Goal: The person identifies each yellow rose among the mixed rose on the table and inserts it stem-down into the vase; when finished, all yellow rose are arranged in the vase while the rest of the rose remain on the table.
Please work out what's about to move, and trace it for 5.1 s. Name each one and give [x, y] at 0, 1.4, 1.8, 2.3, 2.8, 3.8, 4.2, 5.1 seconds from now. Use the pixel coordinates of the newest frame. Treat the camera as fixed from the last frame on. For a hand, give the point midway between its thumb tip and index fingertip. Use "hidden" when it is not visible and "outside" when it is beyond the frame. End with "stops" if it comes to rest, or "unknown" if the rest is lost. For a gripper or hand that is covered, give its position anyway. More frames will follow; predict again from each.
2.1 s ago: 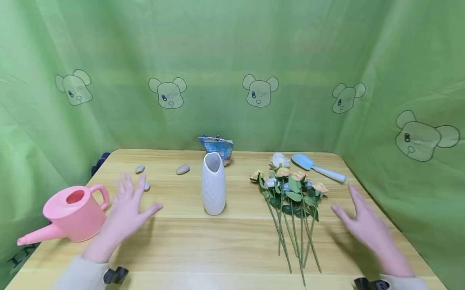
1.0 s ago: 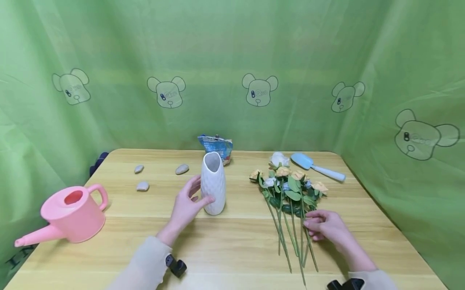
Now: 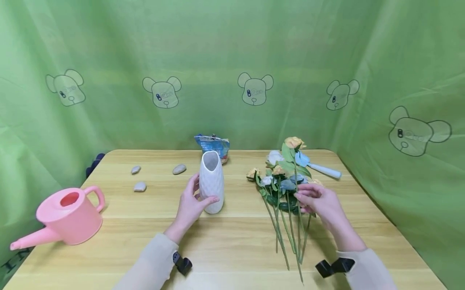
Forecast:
yellow rose: [296, 185] [218, 112] [204, 131] [209, 163] stops
yellow rose: [278, 205] [278, 205] [278, 205] [278, 205] [278, 205] [278, 205] [277, 205] [277, 191]
right hand: [306, 191] [229, 128] [223, 146] [237, 157] [269, 168] [291, 203] [288, 203] [287, 191]

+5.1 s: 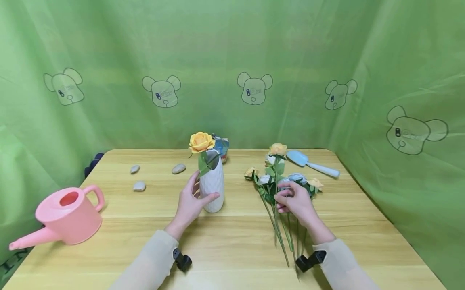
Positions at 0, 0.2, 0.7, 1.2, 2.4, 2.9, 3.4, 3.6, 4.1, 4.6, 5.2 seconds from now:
yellow rose: [276, 190] [272, 183] [251, 142] [244, 90] [218, 152] stops
right hand: [286, 190] [282, 183] [262, 146] [251, 100] [234, 147] [254, 158] [277, 175] [280, 184] [279, 198] [275, 203] [273, 202]

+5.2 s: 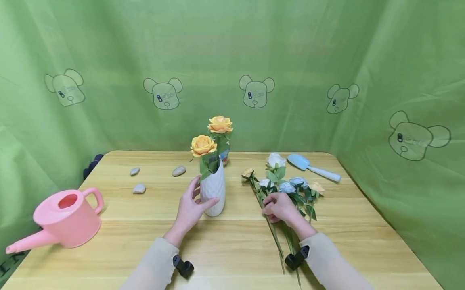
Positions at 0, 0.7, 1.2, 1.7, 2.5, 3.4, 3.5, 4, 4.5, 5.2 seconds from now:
yellow rose: [264, 211] [259, 168] [259, 121] [246, 126] [219, 168] stops
right hand: [274, 206] [269, 170] [263, 129] [250, 135] [244, 167] [304, 185] [311, 188] [326, 201] [324, 210] [326, 205]

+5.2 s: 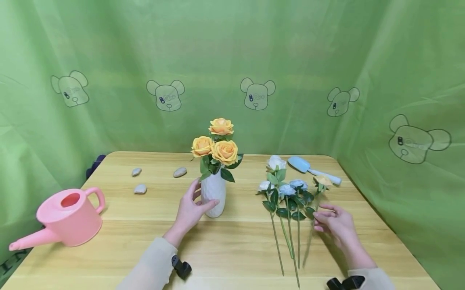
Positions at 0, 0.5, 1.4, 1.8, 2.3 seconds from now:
yellow rose: [315, 215] [312, 185] [281, 116] [256, 121] [230, 149]
right hand: [326, 208] [320, 184] [287, 116] [263, 123] [250, 150]

